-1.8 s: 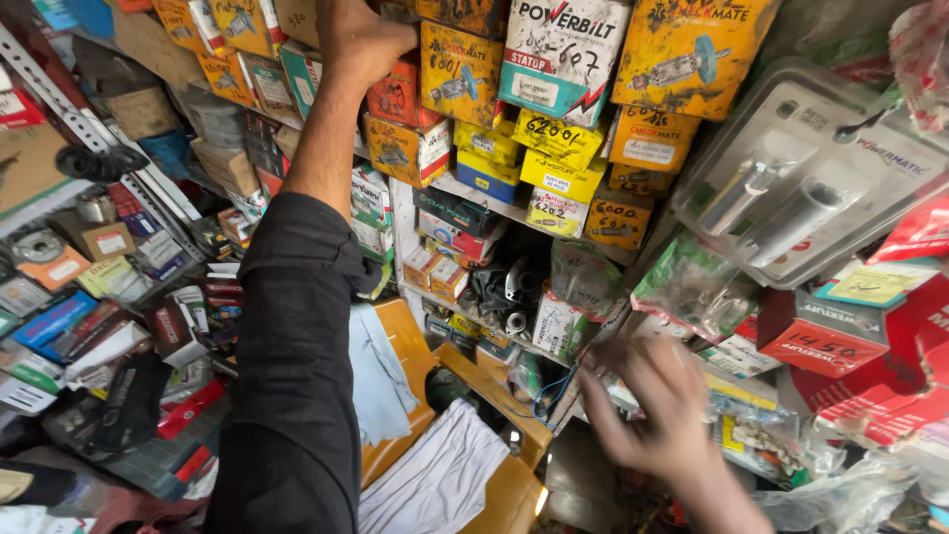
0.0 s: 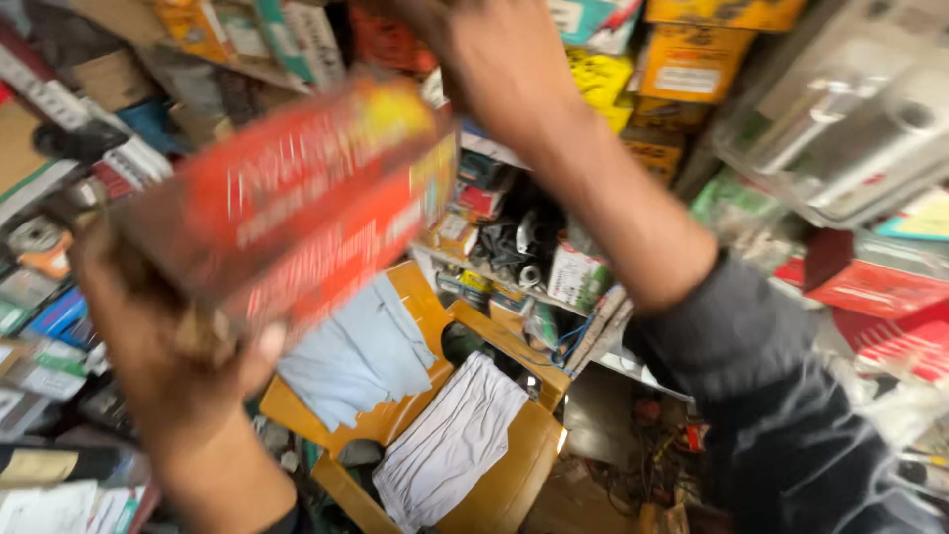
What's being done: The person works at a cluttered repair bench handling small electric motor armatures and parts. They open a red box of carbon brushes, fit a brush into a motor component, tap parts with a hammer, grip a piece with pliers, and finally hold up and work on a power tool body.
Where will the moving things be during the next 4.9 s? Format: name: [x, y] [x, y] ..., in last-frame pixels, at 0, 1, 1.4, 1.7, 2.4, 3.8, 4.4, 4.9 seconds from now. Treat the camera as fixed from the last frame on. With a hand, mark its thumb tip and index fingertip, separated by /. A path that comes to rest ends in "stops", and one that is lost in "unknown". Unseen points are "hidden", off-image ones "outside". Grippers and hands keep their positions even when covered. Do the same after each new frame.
red cardboard box: [289, 208] outside outside outside outside outside outside outside
left hand: [270, 343]/[143, 227] outside outside outside outside outside outside outside
right hand: [439, 47]/[402, 7] outside outside outside outside outside outside outside

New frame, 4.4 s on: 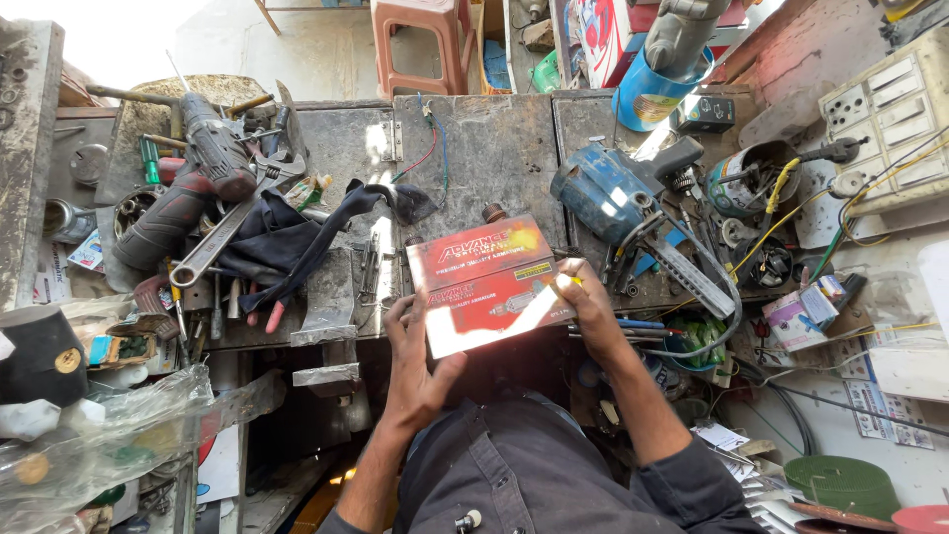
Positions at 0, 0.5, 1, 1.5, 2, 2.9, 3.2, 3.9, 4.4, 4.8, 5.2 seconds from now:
red cardboard box: [489, 285] [485, 281] [486, 270] [486, 252] [489, 251] hidden hidden hidden hidden hidden hidden
small yellow box: [572, 282] [567, 286] [571, 280] [573, 273] [583, 258] [487, 215] [466, 239] [460, 282] [443, 342] [437, 349] [490, 318]
left hand: [458, 355]/[416, 288] [436, 330]/[411, 289] [444, 314]/[417, 275] [465, 295]/[405, 220] [462, 304]/[423, 237] unknown
right hand: [563, 280]/[553, 272] [560, 285]/[550, 273] [555, 278]/[552, 267] [546, 277]/[552, 250] [549, 266]/[553, 241] [486, 229]/[492, 212] [467, 250]/[475, 242] [458, 293]/[468, 280] [458, 354]/[454, 327] [448, 368]/[457, 348] [502, 340]/[510, 319]

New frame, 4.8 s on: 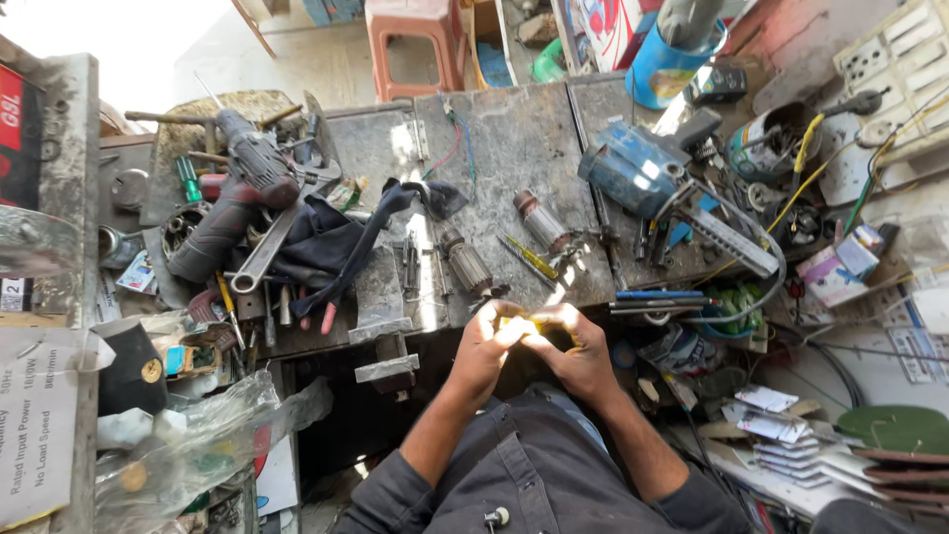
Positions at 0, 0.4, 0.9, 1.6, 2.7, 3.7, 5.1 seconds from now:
small yellow box: [516, 325] [536, 303] [563, 279] [540, 307] [518, 327] [514, 321] [535, 299]
left hand: [519, 330]/[521, 316] [569, 309]/[558, 277] [653, 256]/[635, 212] [588, 298]/[581, 271] [552, 310]/[558, 287] [585, 302]/[577, 283] [589, 271]/[588, 247]
right hand: [529, 341]/[536, 321] [576, 310]/[581, 290] [645, 258]/[637, 251] [591, 296]/[590, 285] [558, 313]/[578, 307] [588, 296]/[565, 283] [635, 253]/[622, 242]

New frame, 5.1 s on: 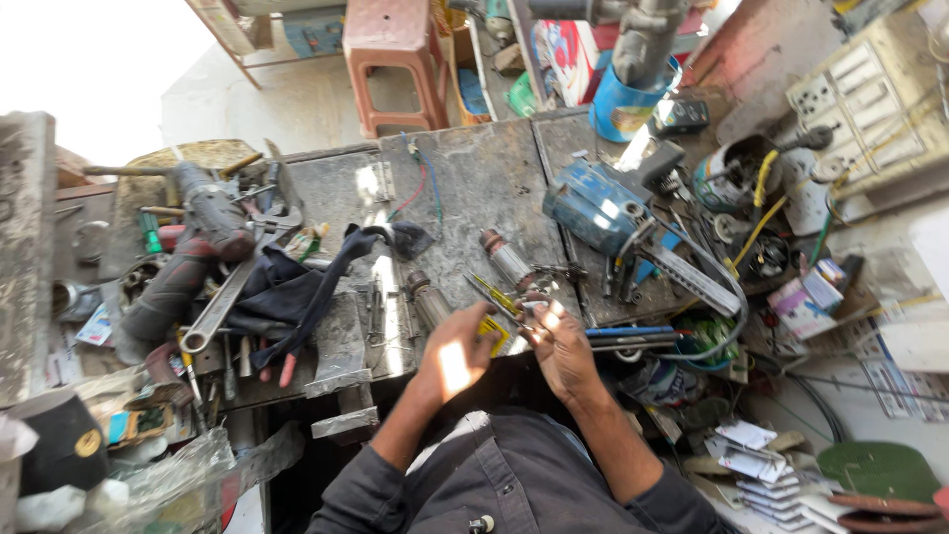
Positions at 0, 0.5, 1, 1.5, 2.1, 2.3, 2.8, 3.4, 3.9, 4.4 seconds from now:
small yellow box: [494, 334] [499, 353] stops
small ball bearing: [529, 314] [514, 320] [510, 327] [484, 335] [497, 325] [520, 318] [552, 294] [628, 252] [621, 258] [572, 270]
motor armature: [509, 263] [509, 263] [509, 263] [509, 263] [509, 263] [509, 263] [509, 263] [525, 248] [517, 242] [485, 251]
left hand: [493, 334]/[492, 310] [508, 325]/[507, 324] [500, 330]/[503, 327] [474, 314]/[482, 320] [495, 324]/[501, 313] [513, 324]/[517, 315] [547, 292]/[547, 293] [554, 213]/[503, 214] [543, 208]/[503, 207] [479, 211]/[478, 215]
right hand: [543, 312]/[532, 300] [518, 326]/[512, 316] [513, 330]/[510, 327] [490, 348]/[493, 343] [506, 334]/[500, 318] [523, 329]/[515, 317] [567, 291]/[559, 291] [637, 253]/[635, 250] [633, 259]/[625, 249] [585, 268]/[579, 261]

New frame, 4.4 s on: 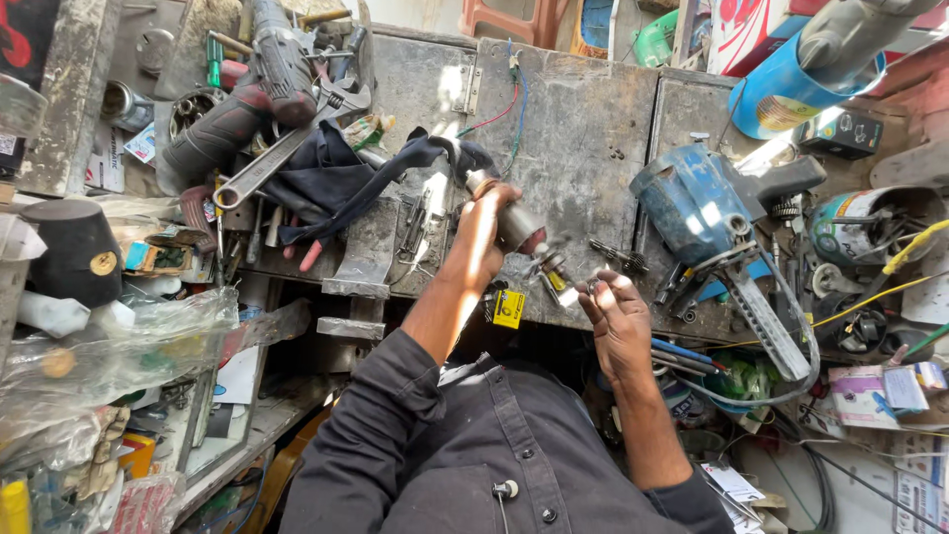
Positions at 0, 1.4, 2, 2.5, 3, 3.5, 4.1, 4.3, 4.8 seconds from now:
small ball bearing: [589, 286] [540, 319] [551, 292] [461, 275] [339, 337] [301, 348] [316, 339] [303, 344] [281, 360]
motor armature: [513, 223] [530, 307] [560, 285] [508, 271] [452, 315] [441, 325] [446, 320] [436, 323] [421, 335]
adjustable wrench: [282, 151] [282, 151] [282, 151] [282, 151] [242, 159] [215, 131] [335, 172] [265, 174] [265, 174]
dark cloth with strap: [338, 181] [338, 181] [338, 181] [338, 181] [338, 181] [338, 181] [338, 181] [338, 181] [317, 168]
left hand: [514, 190]/[513, 192] [549, 335]/[544, 310] [561, 305]/[555, 276] [482, 288]/[466, 264] [375, 356]/[321, 301] [337, 381]/[293, 325] [352, 376]/[309, 319] [342, 379]/[298, 320] [323, 390]/[275, 333]
right hand: [603, 290]/[601, 280] [511, 331]/[554, 315] [541, 304]/[553, 277] [512, 227]/[512, 205] [222, 197]/[178, 154] [268, 154]/[239, 144] [479, 213]/[451, 197] [490, 220]/[457, 209] [293, 154]/[274, 123]

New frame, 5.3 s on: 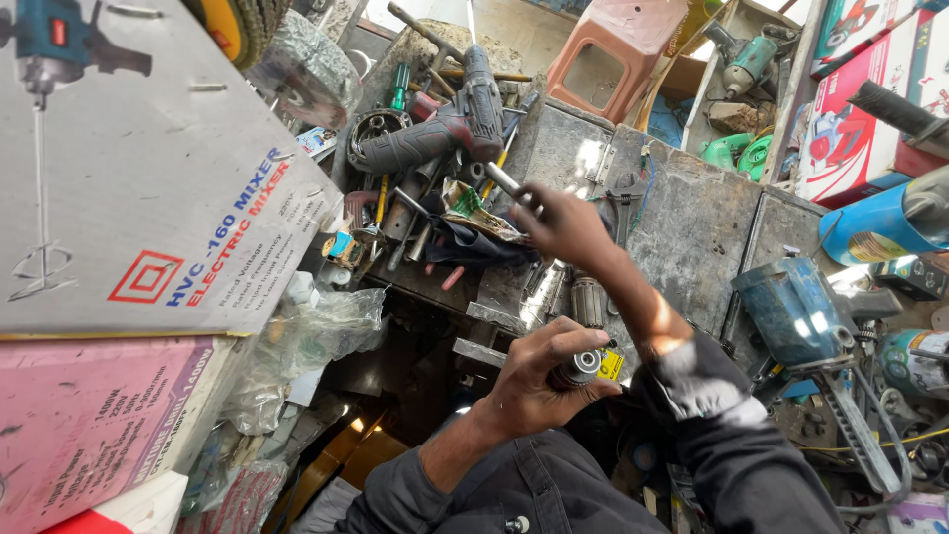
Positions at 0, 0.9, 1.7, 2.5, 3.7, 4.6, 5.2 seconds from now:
small ball bearing: [587, 360] [574, 341] hidden hidden hidden [694, 384] [752, 354]
motor armature: [572, 368] [564, 352] [659, 351] [679, 354] [691, 375] [685, 384] [744, 361]
claw hammer: [512, 187] [480, 156] [756, 357] [792, 375] [789, 418] [790, 429] [862, 450]
left hand: [615, 397]/[605, 337] [604, 373]/[589, 318] [688, 365]/[681, 345] [706, 364]/[700, 348] [708, 374]/[709, 359] [710, 382]/[715, 373] [763, 338]/[750, 357]
right hand: [518, 217]/[522, 206] [497, 183]/[503, 182] [775, 418]/[773, 362] [800, 433]/[807, 389] [805, 468]/[815, 438] [791, 463]/[796, 436] [847, 492]/[855, 450]

